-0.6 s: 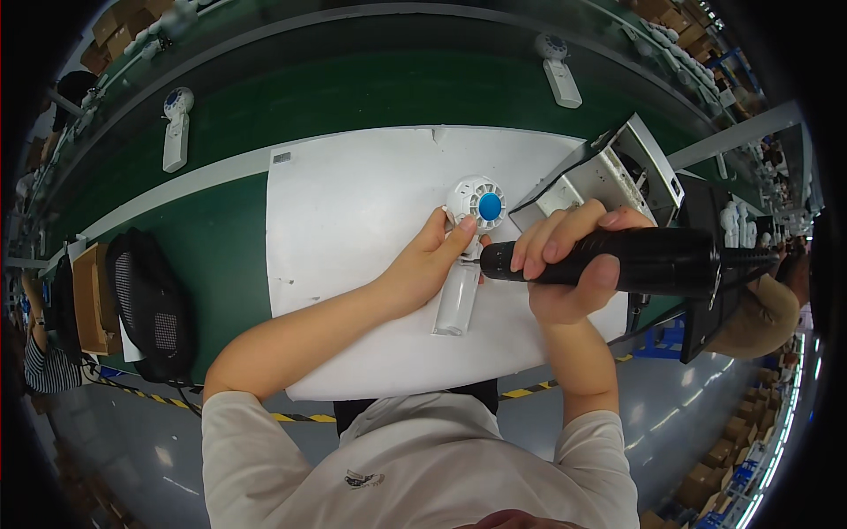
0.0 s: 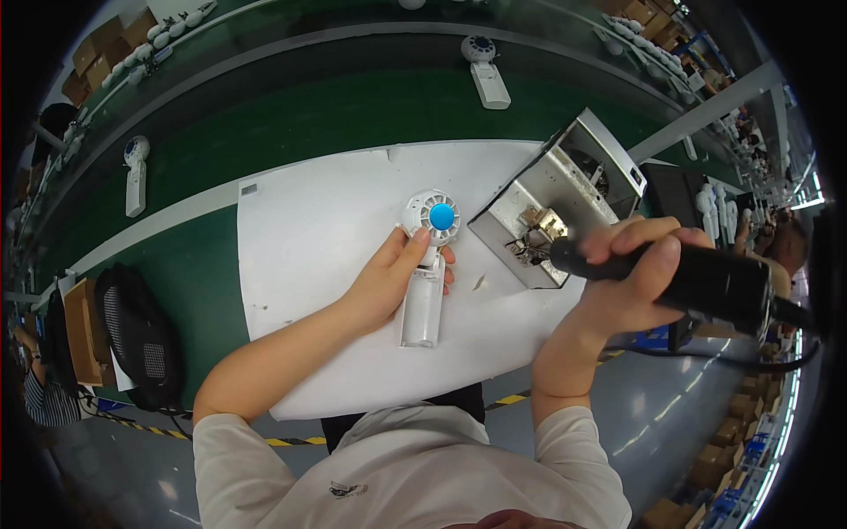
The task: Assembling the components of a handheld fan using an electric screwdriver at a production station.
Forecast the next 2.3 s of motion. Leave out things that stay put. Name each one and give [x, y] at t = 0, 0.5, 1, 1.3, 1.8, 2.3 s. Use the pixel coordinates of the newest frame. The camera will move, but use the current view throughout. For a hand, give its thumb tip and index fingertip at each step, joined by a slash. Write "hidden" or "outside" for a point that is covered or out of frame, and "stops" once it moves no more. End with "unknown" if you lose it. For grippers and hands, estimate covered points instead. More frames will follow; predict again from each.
white handheld fan with blue center: [427, 262] [421, 264] [418, 265] [410, 263] [421, 264] [418, 268]
black electric screwdriver: [675, 276] [567, 289] [520, 270] [562, 277] [600, 313] [566, 295]
left hand: [422, 231]/[435, 240] [414, 231]/[428, 241] [414, 239]/[426, 248] [425, 253]/[427, 238] [427, 276]/[434, 242] [422, 284]/[432, 240]
right hand: [655, 231]/[664, 202] [575, 304]/[574, 243] [499, 282]/[504, 222] [550, 284]/[558, 227] [637, 321]/[637, 267] [571, 307]/[570, 242]

